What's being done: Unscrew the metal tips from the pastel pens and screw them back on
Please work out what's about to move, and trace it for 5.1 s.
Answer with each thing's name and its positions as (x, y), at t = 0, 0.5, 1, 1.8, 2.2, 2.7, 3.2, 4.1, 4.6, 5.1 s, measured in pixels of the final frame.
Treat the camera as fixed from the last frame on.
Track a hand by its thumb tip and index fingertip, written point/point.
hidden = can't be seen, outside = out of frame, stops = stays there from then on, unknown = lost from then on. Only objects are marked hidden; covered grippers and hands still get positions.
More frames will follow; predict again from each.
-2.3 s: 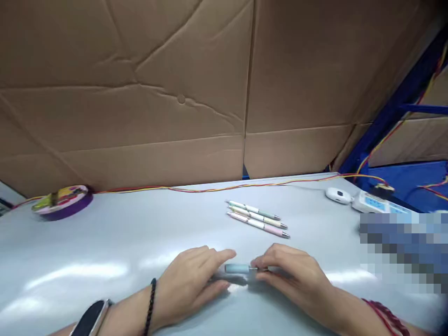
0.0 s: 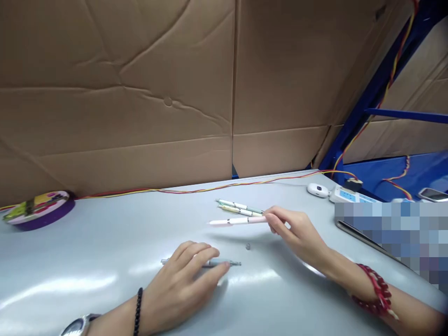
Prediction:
pastel pink pen: (239, 221) (223, 283) (216, 293) (213, 282) (212, 274) (202, 283) (195, 291) (196, 294) (198, 284) (195, 287)
metal pen tip: hidden hidden hidden (250, 267) (251, 257) (249, 272) (242, 277) (237, 296) (266, 254) (257, 246)
right hand: (267, 214)/(267, 229) (257, 270)/(282, 294) (252, 282)/(266, 294) (251, 278)/(247, 272) (257, 257)/(249, 260) (250, 274)/(243, 267) (244, 282)/(236, 280) (238, 304)/(232, 296) (264, 254)/(257, 256) (262, 247)/(253, 249)

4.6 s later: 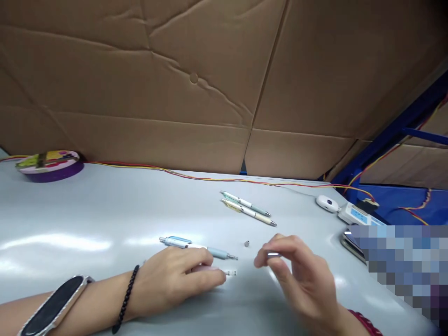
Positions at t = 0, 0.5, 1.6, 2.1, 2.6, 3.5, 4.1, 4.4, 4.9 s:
pastel pink pen: (194, 269) (191, 271) (185, 271) (188, 250) (196, 240) (192, 238) stops
pastel yellow pen: (249, 212) (249, 212) (249, 212) (249, 212) (249, 211) (192, 297) (191, 289) (192, 288) (192, 281)
metal pen tip: (273, 255) (256, 245) (254, 240) stops
metal pen tip: (274, 224) (274, 224) (274, 224) (274, 224) (265, 243) (238, 301) (237, 287) (237, 286) (236, 278)
left hand: (205, 270)/(220, 279) (212, 275)/(221, 281) (213, 274)/(212, 277) (216, 257)/(213, 263) (210, 242)/(211, 245) (217, 308)/(202, 297) (217, 297)/(202, 297) (219, 293)/(203, 298) (225, 288)/(200, 295)
right hand: (272, 254)/(263, 255) (261, 247)/(251, 247) (235, 282)/(228, 289) (282, 220)/(272, 220) (274, 223)/(272, 227) (233, 315)/(245, 313) (238, 292)/(230, 284) (238, 292)/(232, 286) (238, 282)/(233, 280)

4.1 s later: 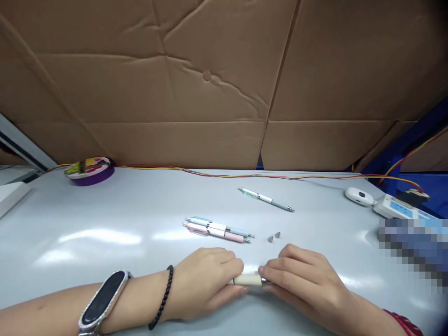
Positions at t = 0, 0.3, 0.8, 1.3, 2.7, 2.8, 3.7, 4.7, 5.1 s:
pastel yellow pen: (221, 280) (221, 280) (220, 272) (221, 278) (221, 269) (221, 268) (214, 242) (217, 237) (217, 237)
pastel green pen: (265, 199) (265, 199) (265, 199) (265, 199) (265, 199) (265, 199) (266, 199) (224, 285) (223, 277)
metal pen tip: (265, 281) (265, 280) (264, 272) (268, 282) (295, 252) (294, 251) (288, 241) stops
metal pen tip: (291, 210) (291, 210) (291, 210) (291, 210) (291, 210) (291, 210) (293, 210) (268, 284) (266, 272)
left hand: (245, 289)/(231, 288) (246, 286)/(231, 289) (254, 281)/(228, 286) (252, 291)/(228, 291) (246, 282)/(259, 269) (246, 279)/(254, 277) (235, 250)/(243, 254) (253, 291)/(231, 291) (238, 282)/(231, 285)
right hand: (267, 286)/(259, 277) (268, 285)/(261, 280) (267, 276)/(260, 274) (291, 291)/(271, 289) (301, 254)/(302, 269) (303, 223)/(315, 251) (299, 209)/(304, 217) (268, 287)/(270, 289) (259, 271)/(267, 288)

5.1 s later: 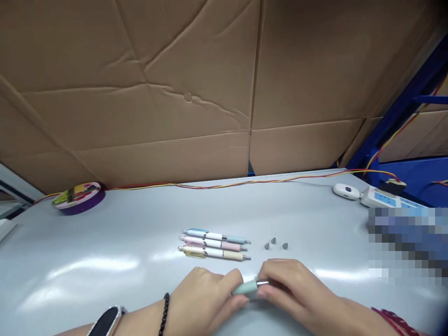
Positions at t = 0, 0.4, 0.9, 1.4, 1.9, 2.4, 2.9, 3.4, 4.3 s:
pastel blue pen: (216, 236) (216, 236) (216, 236) (216, 236) (216, 236) (216, 236) (216, 236) (229, 239) (229, 237)
pastel pink pen: (213, 244) (213, 244) (213, 244) (213, 244) (213, 244) (213, 244) (213, 244) (220, 244) (222, 244)
pastel green pen: (222, 295) (221, 294) (221, 291) (225, 287) (225, 297) (216, 265) (214, 260) (217, 261) (221, 261)
left hand: (239, 298)/(231, 302) (238, 298)/(230, 301) (239, 295)/(237, 292) (236, 290)/(259, 283) (243, 308)/(256, 296) (236, 269)/(236, 267) (229, 274)/(230, 231) (227, 258)/(227, 239) (227, 258)/(230, 234)
right hand: (256, 283)/(268, 300) (259, 282)/(260, 293) (268, 283)/(262, 283) (267, 288)/(261, 280) (290, 212)/(303, 237) (281, 217)/(294, 238) (282, 219)/(299, 233) (282, 218)/(295, 232) (280, 219)/(278, 229)

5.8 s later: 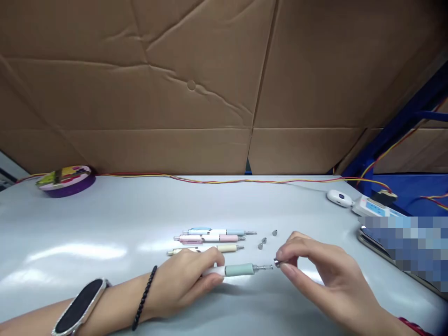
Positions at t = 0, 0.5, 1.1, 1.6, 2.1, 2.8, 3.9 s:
pastel green pen: (216, 272) (222, 271) (234, 281) (232, 277) (229, 272) (230, 268) (227, 280)
metal pen tip: (278, 263) (258, 265) (264, 273) (261, 268) (262, 274) hidden (263, 279)
left hand: (218, 274)/(215, 277) (222, 271)/(214, 282) (229, 272)/(217, 289) (230, 272)/(219, 285) (232, 274)/(217, 286) (233, 277)/(218, 287) (235, 279)/(220, 290)
right hand: (284, 265)/(278, 267) (266, 268)/(256, 270) (273, 276)/(263, 281) (265, 272)/(261, 273) (276, 285)/(262, 288) (267, 283)/(258, 277) (270, 288)/(264, 283)

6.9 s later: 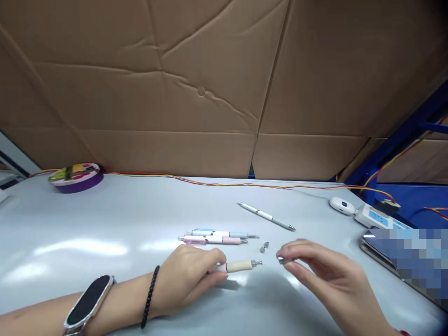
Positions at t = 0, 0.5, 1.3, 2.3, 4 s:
pastel yellow pen: (217, 269) (219, 275) (219, 282) (219, 285) (231, 284)
metal pen tip: (281, 259) (267, 272) (261, 282) (256, 289) (266, 265)
left hand: (225, 272)/(221, 273) (228, 280)/(224, 281) (229, 285)/(220, 291) (233, 293)/(221, 294) outside/(244, 318)
right hand: (285, 260)/(282, 257) (273, 276)/(266, 276) (261, 287)/(256, 284) (266, 294)/(252, 286) (252, 269)/(253, 273)

